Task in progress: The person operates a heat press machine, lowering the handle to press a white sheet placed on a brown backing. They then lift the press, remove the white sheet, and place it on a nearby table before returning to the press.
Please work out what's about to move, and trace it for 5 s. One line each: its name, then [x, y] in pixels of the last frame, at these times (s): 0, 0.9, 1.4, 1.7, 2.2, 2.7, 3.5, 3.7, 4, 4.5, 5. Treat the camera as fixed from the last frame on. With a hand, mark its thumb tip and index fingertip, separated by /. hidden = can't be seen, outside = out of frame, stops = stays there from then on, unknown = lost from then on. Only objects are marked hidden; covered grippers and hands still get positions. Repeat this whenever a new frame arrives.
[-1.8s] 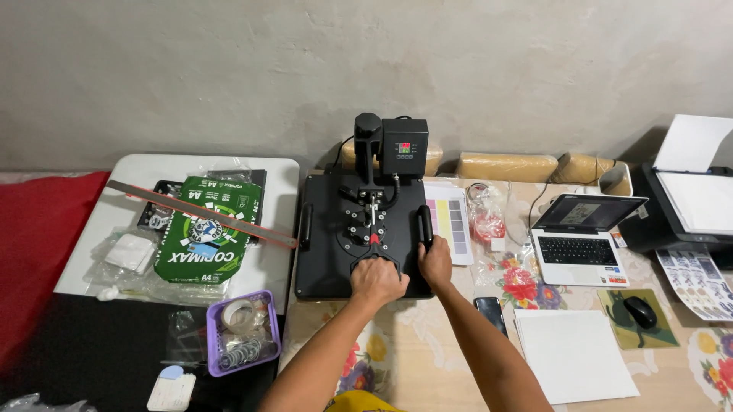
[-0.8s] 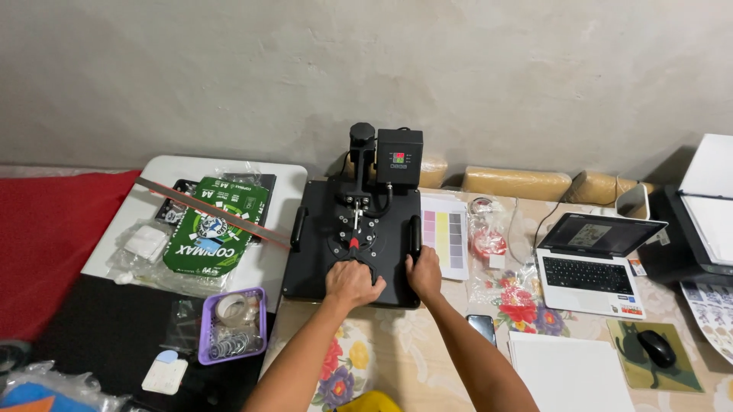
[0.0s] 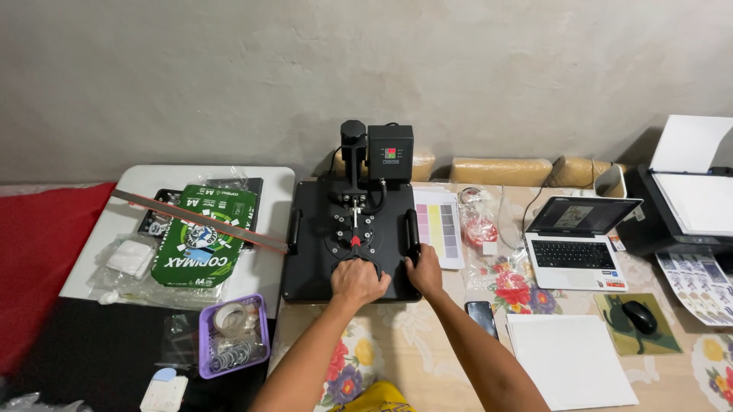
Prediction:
left hand: [382, 271]/[366, 285] [383, 270]/[368, 285] [383, 269]/[369, 283] [384, 269]/[370, 284] [382, 269]/[369, 284] [382, 269]/[368, 285] [381, 270]/[367, 286] [382, 270]/[367, 287] [383, 270]/[369, 277] [387, 236]/[370, 248] [381, 159]/[366, 162]
right hand: [406, 258]/[417, 247] [405, 224]/[413, 226] stops

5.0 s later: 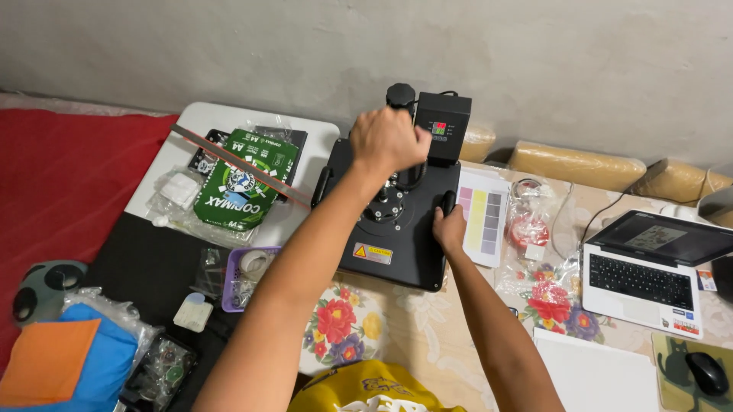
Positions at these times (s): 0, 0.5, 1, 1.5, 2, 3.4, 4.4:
black heat press with red lever: [385, 209] [392, 207] [387, 205] [389, 213] [406, 217] [470, 176] [470, 176]
left hand: [419, 134]/[403, 135] [421, 92]/[417, 94] [426, 84]/[407, 78] [326, 192]/[321, 205] [345, 211]/[340, 226] [468, 242]/[466, 238] [315, 250]/[310, 244]
right hand: [440, 207]/[449, 212] [441, 207]/[450, 213] [441, 208]/[449, 216] [458, 277]/[457, 277] [471, 292]/[467, 291] [458, 309]/[454, 307] [457, 275]/[456, 275]

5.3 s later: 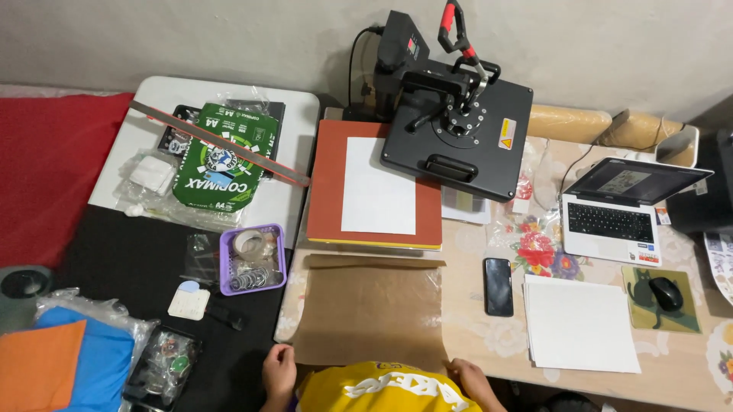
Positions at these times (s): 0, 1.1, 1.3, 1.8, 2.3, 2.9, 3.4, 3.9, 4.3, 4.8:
brown protective sheet: [371, 315] [376, 285] stops
white paper sheet: [379, 187] [379, 187] [379, 187] [381, 188] [379, 189] [378, 220] [303, 258] outside outside outside
left hand: [289, 347]/[293, 348] [327, 246]/[319, 244] [347, 226]/[336, 223] [357, 211]/[343, 218] [355, 210]/[347, 219] [336, 239]/[335, 231] [281, 312]/[270, 302] outside outside outside
right hand: [450, 365]/[446, 371] [437, 250]/[438, 250] [419, 230]/[421, 235] [410, 223]/[410, 230] [410, 222]/[412, 229] [411, 258]/[420, 235] [363, 277]/[367, 263] outside outside outside

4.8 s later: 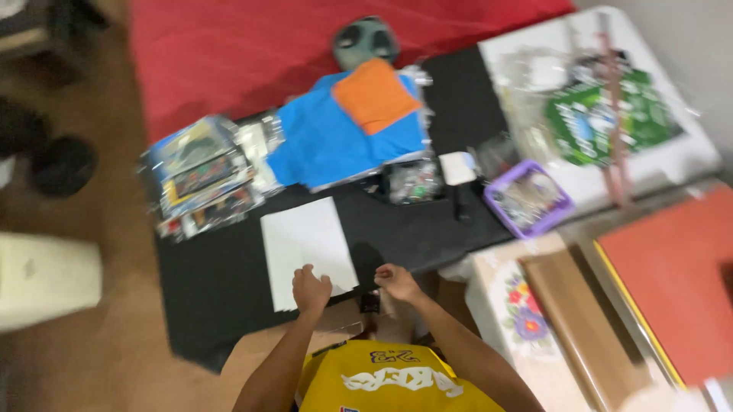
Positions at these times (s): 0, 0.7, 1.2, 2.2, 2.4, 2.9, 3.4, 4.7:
left hand: [323, 277]/[311, 268] [606, 332]/[608, 331] outside outside outside outside outside [641, 266]/[639, 254]
right hand: [374, 281]/[377, 272] [680, 382]/[667, 377] outside outside outside outside outside [683, 347]/[693, 350]

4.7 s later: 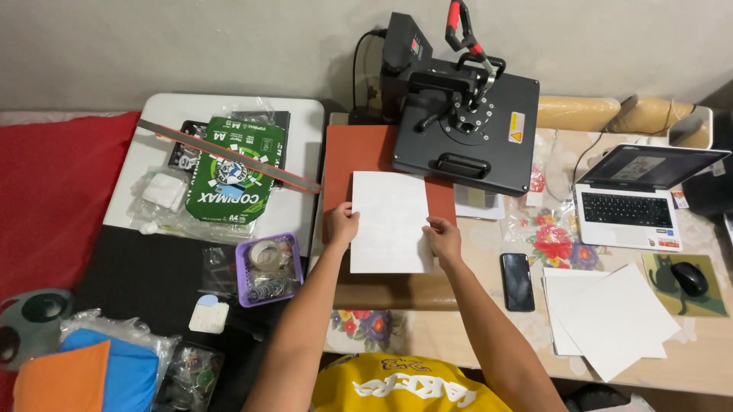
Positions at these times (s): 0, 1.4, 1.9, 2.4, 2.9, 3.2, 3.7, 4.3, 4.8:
brown protective sheet: [392, 292] [392, 292] [393, 280] [394, 280] [402, 253] [391, 265] [389, 210] [386, 204] [383, 196]
white paper sheet: [391, 222] [389, 178] stops
left hand: [359, 213]/[352, 205] [356, 209]/[349, 196] [337, 289]/[329, 287] [337, 279]/[331, 282] [298, 227]/[293, 244] [325, 204]/[324, 209] [328, 186]/[321, 190] [331, 198]/[320, 195] [322, 181]/[319, 176]
right hand: [423, 226]/[429, 218] [453, 208]/[461, 208] [451, 295]/[447, 296] [455, 284]/[456, 283] [507, 237]/[511, 237] [457, 225]/[458, 230] [462, 199]/[462, 200] [452, 215]/[465, 209] [452, 203]/[464, 203]

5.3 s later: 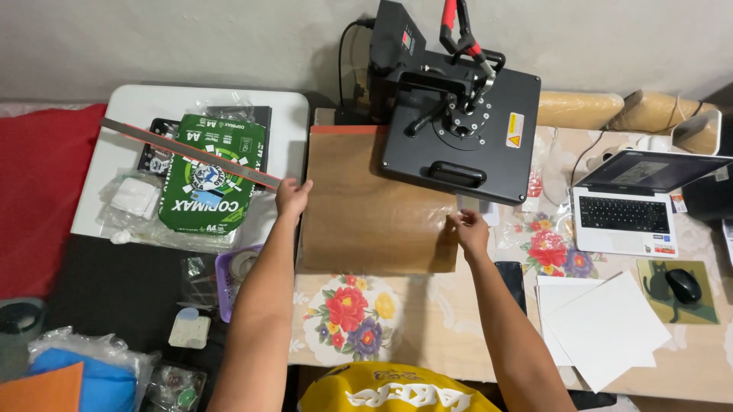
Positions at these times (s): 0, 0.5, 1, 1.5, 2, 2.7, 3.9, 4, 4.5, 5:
black heat press with red lever: [462, 126] [462, 126] [462, 126] [462, 126] [461, 120] [454, 130] [377, 180] stops
brown protective sheet: [377, 205] [377, 192] [380, 192] [373, 259] stops
left hand: [313, 176]/[296, 175] [314, 187]/[299, 182] [310, 189]/[306, 181] [385, 182]/[382, 170] [475, 186]/[477, 161] [476, 178]/[464, 169] [313, 191]/[300, 172] [314, 192]/[299, 172] [317, 208]/[296, 192] [364, 291]/[365, 293]
right hand: [449, 215]/[462, 210] [449, 212]/[460, 208] [453, 221]/[458, 219] [467, 253]/[460, 262] [452, 297]/[448, 297] [440, 301]/[441, 298] [444, 301]/[444, 299] stops

